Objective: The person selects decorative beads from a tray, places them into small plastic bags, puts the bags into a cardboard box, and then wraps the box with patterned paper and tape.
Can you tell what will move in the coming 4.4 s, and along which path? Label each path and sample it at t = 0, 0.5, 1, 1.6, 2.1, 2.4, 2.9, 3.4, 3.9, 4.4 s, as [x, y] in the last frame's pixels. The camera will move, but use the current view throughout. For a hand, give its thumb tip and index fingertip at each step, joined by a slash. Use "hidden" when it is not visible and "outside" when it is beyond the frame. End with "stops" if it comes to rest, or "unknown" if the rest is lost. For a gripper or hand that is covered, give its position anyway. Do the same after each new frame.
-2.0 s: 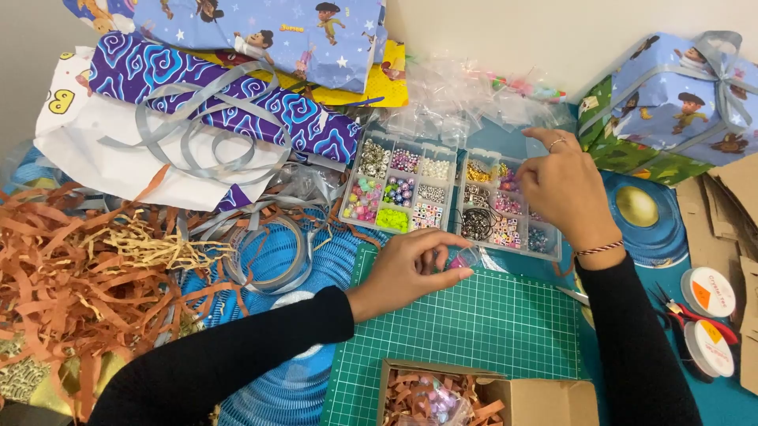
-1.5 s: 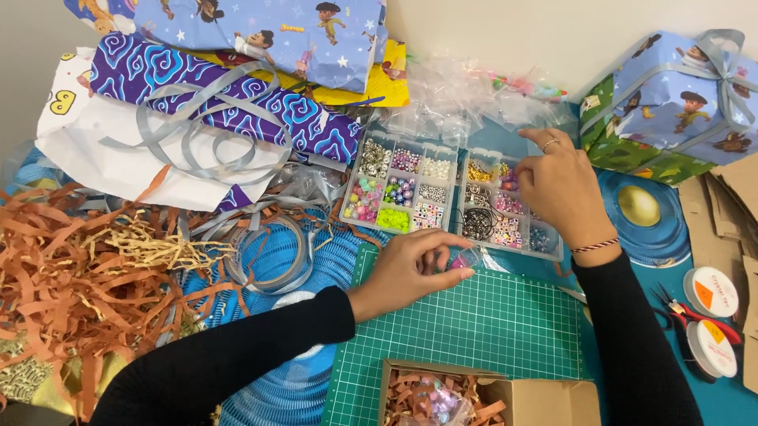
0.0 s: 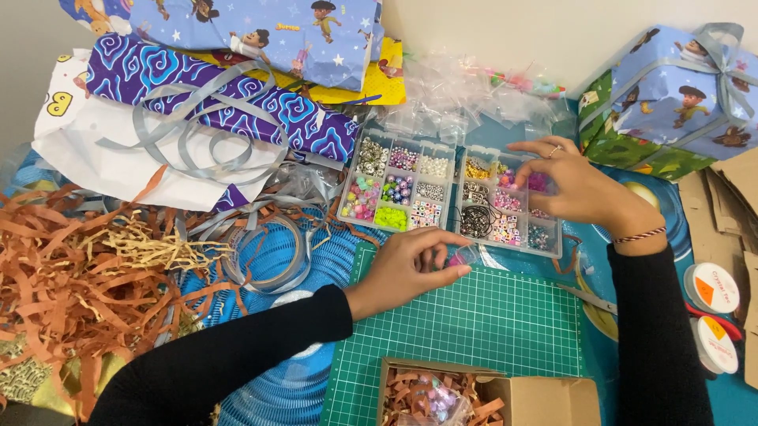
small plastic bag of pink beads: [459, 258] [459, 259] [457, 264] [458, 266] [452, 292] [454, 291] [460, 285] [510, 349] outside outside
left hand: [462, 270]/[470, 246] [462, 273]/[468, 248] [455, 255]/[465, 241] [453, 255]/[466, 253] [461, 264]/[458, 280] [457, 265]/[456, 283] [454, 260]/[459, 275] [437, 249]/[475, 260] [442, 257]/[471, 280] [441, 256]/[470, 282]
right hand: [511, 201]/[516, 200] [514, 187]/[515, 188] [465, 244]/[462, 263] [466, 251]/[470, 263] [466, 270]/[469, 294] [467, 270]/[470, 296] [471, 259]/[469, 286] [519, 335]/[505, 323] outside outside

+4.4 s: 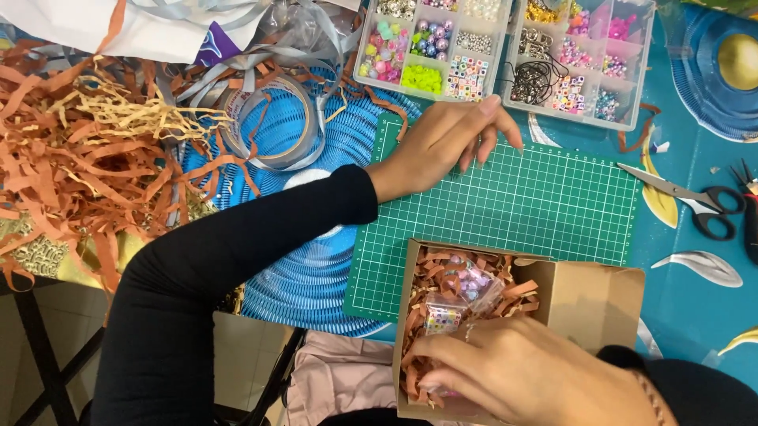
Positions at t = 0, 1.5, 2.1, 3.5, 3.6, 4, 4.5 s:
small plastic bag of pink beads: [438, 388] [450, 380] [437, 374] [544, 351] [544, 351] [544, 351] hidden
brown cardboard box with hinged lid: [500, 333] [500, 333] [498, 338] [526, 292] [527, 294] [517, 293] [502, 304]
left hand: [493, 107]/[521, 147] [494, 106]/[518, 148] [495, 109]/[515, 152] [449, 183]/[450, 191] [444, 201]/[456, 188] [427, 219]/[447, 175] [402, 228]/[418, 201]
right hand: [431, 379]/[417, 359] [450, 365]/[456, 364] [450, 376]/[436, 361] [650, 313]/[652, 286] [643, 315]/[641, 301] [615, 299]/[615, 305] [597, 311]/[603, 299]

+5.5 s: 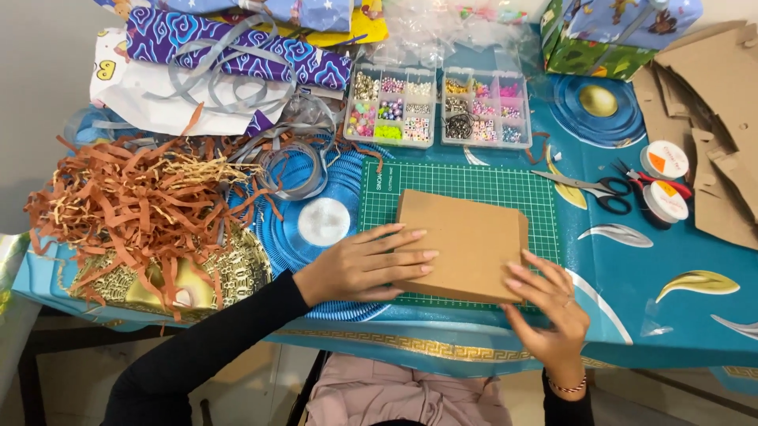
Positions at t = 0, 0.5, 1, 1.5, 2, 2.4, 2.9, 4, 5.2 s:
brown cardboard box with hinged lid: [459, 246] [461, 245] [462, 246] [459, 246] [457, 242] [457, 240] [459, 245] [458, 226] [461, 232]
light blue cartoon-print wrapping paper: [270, 12] [270, 12] [270, 12] [270, 12] [270, 12] [270, 12] [270, 12] [270, 12] outside
left hand: [409, 287]/[428, 266] [411, 289]/[427, 265] [409, 285]/[426, 266] [408, 287]/[427, 268] [409, 286]/[427, 267] [387, 257]/[396, 202] [401, 231]/[399, 190] [420, 207]/[403, 161] [312, 14]/outside
right hand: [501, 299]/[509, 282] [506, 299]/[518, 294] [491, 318]/[506, 302] [518, 314]/[542, 292] [506, 297]/[506, 282] [564, 289]/[568, 245] [524, 254]/[528, 209] [513, 214]/[524, 169] [471, 283]/[496, 225]

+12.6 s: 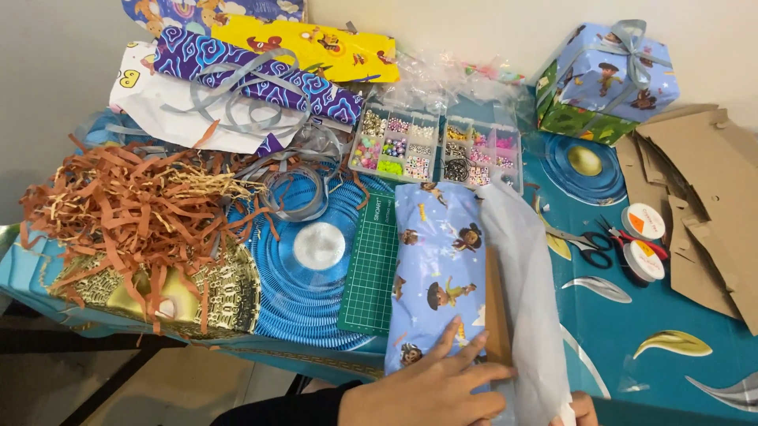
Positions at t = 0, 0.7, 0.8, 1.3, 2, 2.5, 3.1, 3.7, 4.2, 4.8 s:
light blue cartoon-print wrapping paper: [464, 290] [465, 298] [464, 297] [457, 307] [450, 303] [442, 301] [441, 290] [444, 292] [442, 290] [438, 290]
left hand: [492, 417]/[484, 408] [494, 397]/[486, 291] [509, 408]/[477, 282] [474, 324]/[495, 276] [435, 291]/[415, 239] [430, 297]/[387, 241] [419, 248]/[406, 213] [435, 172]/[416, 181] [423, 167]/[423, 175] [410, 170]/[412, 177]
right hand: [555, 412]/[557, 416] [554, 407]/[552, 415] [549, 405]/[551, 416] [493, 402]/[505, 422] outside [454, 352]/[439, 312] [390, 381]/[418, 305] [394, 377]/[420, 303] stops

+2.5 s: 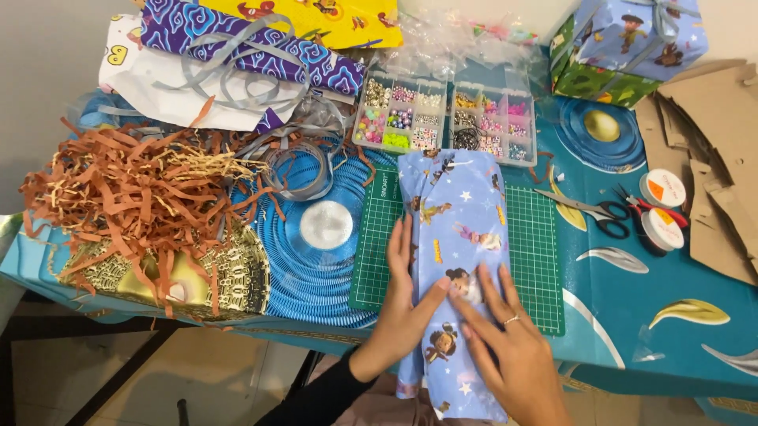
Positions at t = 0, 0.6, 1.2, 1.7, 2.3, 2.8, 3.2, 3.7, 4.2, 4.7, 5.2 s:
light blue cartoon-print wrapping paper: [455, 279] [453, 268] [455, 270] [453, 267] [449, 267] [445, 266] [445, 266] [446, 272] [507, 282] [484, 268] [484, 268]
left hand: [442, 275]/[396, 219] [430, 226]/[414, 189] [444, 144]/[423, 154] [431, 139]/[431, 148] [416, 143]/[420, 150] [364, 140]/[379, 142] [403, 239]/[402, 203] [397, 237]/[401, 201] [501, 341]/[482, 269] [488, 338]/[475, 266] [487, 342]/[477, 270]
right hand: [468, 329]/[451, 290] [403, 359]/[430, 283] [407, 355]/[431, 281] [405, 354]/[431, 283] [409, 354]/[428, 284] [408, 355]/[428, 283] [410, 356]/[426, 284] [465, 331]/[465, 305] unknown

